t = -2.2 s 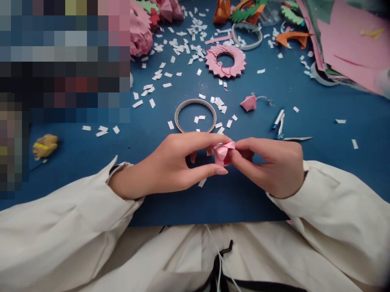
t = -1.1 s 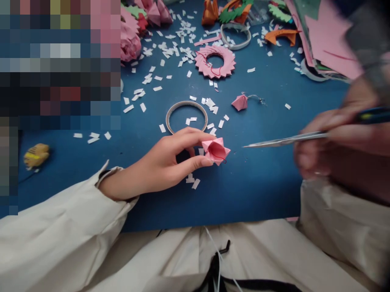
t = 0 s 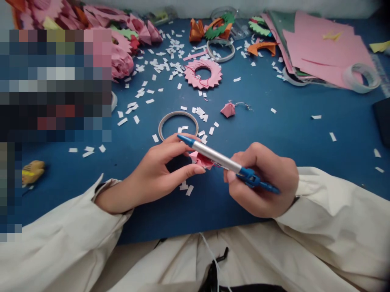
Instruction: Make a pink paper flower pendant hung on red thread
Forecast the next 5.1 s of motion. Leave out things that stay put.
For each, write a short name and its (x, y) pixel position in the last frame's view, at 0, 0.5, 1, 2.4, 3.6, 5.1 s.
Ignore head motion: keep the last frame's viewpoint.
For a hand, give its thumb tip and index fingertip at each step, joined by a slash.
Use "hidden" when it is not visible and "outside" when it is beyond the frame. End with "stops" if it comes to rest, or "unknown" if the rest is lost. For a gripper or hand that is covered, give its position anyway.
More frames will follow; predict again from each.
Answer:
pink origami flower: (202, 161) (204, 160) (204, 158) (211, 171) (200, 161) (191, 166)
blue and silver drawing compass: (235, 169) (217, 177) (272, 131) hidden (228, 146) (228, 146)
red thread: hidden hidden hidden (208, 147) (191, 143) (194, 145)
left hand: (204, 168)/(205, 156) (202, 166)/(211, 153) (205, 170)/(209, 153) (203, 181)/(218, 169) (197, 170)/(202, 157) (174, 138)/(177, 140)
right hand: (234, 177)/(241, 183) (220, 179)/(223, 177) (251, 143)/(254, 144) (204, 131)/(207, 134) (201, 177)/(201, 163) (206, 163)/(204, 146)

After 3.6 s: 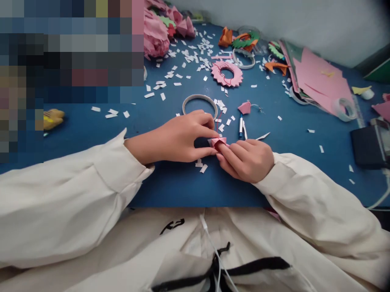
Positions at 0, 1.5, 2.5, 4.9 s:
thin roll of double-sided tape: (200, 109) (205, 110) (224, 108) (222, 133)
left hand: (215, 151)/(218, 142) (199, 119)/(199, 123) (216, 127)/(219, 133) (232, 161)/(221, 168)
right hand: (218, 157)/(217, 147) (227, 143)/(227, 130) (253, 117)/(250, 105) (250, 163)/(233, 158)

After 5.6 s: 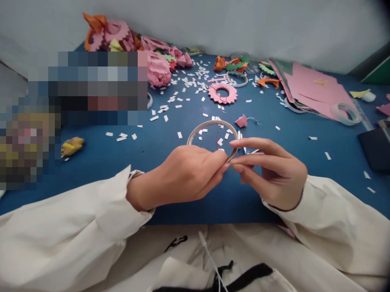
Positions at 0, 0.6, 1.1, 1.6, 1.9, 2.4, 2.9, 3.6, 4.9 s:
thin roll of double-sided tape: (213, 144) (212, 146) (217, 156) (190, 104) (193, 130) (193, 127) stops
small piece of double-sided tape: hidden hidden hidden (245, 174) (225, 136) (221, 136) (220, 142) (218, 142) (223, 155)
left hand: (224, 168)/(214, 174) (221, 170)/(214, 176) (225, 172)/(211, 184) (190, 100)/(177, 126) (208, 140)/(198, 144) (225, 149)/(225, 170) (225, 147)/(217, 155) (219, 146)/(215, 150) (212, 150)/(204, 158)
right hand: (237, 169)/(232, 166) (232, 168)/(232, 167) (236, 168)/(235, 175) (236, 205)/(239, 191) (261, 156)/(224, 135) (271, 148)/(219, 136) (244, 167)/(217, 141) (231, 176)/(217, 142) (229, 162)/(227, 161)

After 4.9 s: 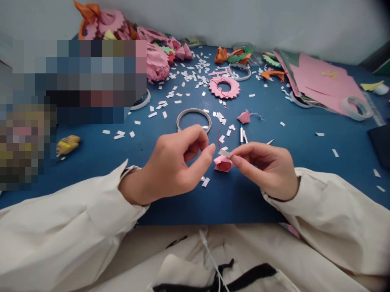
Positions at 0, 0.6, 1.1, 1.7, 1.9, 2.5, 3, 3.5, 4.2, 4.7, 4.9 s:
small piece of double-sided tape: (225, 153) (225, 167) (224, 168) (222, 168) (222, 168) (221, 167) (222, 163) (224, 150) (230, 165) stops
left hand: (213, 148)/(205, 157) (219, 172)/(212, 173) (218, 172)/(213, 174) (217, 173)/(211, 174) (217, 172)/(210, 175) (216, 170)/(205, 176) (215, 168)/(203, 172) (208, 152)/(198, 161) (208, 163)/(230, 165) (211, 160)/(228, 170) (226, 160)/(230, 172)
right hand: (231, 161)/(229, 160) (230, 169)/(222, 167) (230, 172)/(223, 171) (229, 173)/(223, 173) (228, 173)/(223, 174) (228, 171)/(221, 170) (228, 168)/(222, 167) (239, 145)/(230, 155) (246, 154)/(234, 170) (247, 150)/(236, 171) (246, 151)/(234, 171)

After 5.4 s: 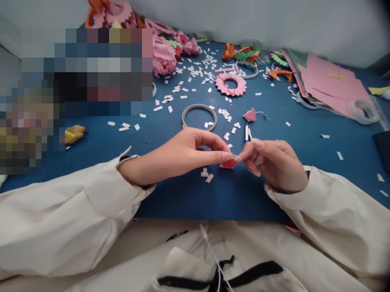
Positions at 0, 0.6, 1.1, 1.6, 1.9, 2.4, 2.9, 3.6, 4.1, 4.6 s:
small piece of double-sided tape: (235, 157) (233, 147) (231, 147) (235, 171) hidden hidden hidden hidden hidden hidden
left hand: (237, 156)/(234, 162) (234, 147)/(228, 156) (231, 143)/(226, 149) (224, 161)/(234, 153) (223, 163)/(229, 157) (225, 166)/(235, 157) (224, 164)/(239, 148) (217, 168)/(215, 167) (214, 170)/(213, 173) (216, 173)/(213, 176)
right hand: (254, 141)/(256, 172) (256, 138)/(240, 136) (242, 151)/(240, 152) (245, 210)/(228, 181) (236, 178)/(231, 168) (232, 173)/(232, 166) (229, 174)/(231, 169) (228, 175)/(231, 170) (229, 173)/(233, 176) (227, 172)/(235, 176)

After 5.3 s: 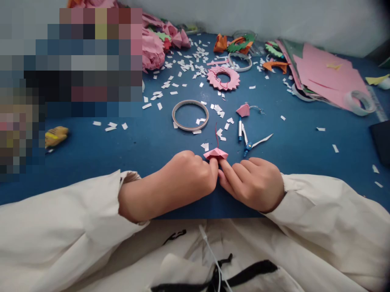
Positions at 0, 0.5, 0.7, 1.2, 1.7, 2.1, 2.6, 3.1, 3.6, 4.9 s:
pink origami flower: (216, 155) (219, 155) (219, 155) (218, 150) (222, 149) stops
left hand: (207, 167)/(206, 169) (209, 170)/(208, 168) (208, 169)/(212, 162) (214, 163)/(203, 170) (215, 163)/(215, 158) (217, 164)/(212, 160) (212, 165)/(212, 162) (210, 162)/(213, 162) (209, 160)/(213, 158) (208, 162)/(207, 164)
right hand: (218, 173)/(221, 161) (220, 172)/(224, 163) (220, 171)/(224, 165) (234, 176)/(228, 161) (233, 183)/(233, 176) (231, 177)/(232, 172) (226, 164)/(225, 158) (227, 165)/(224, 159) (225, 162)/(224, 151) (225, 164)/(223, 157)

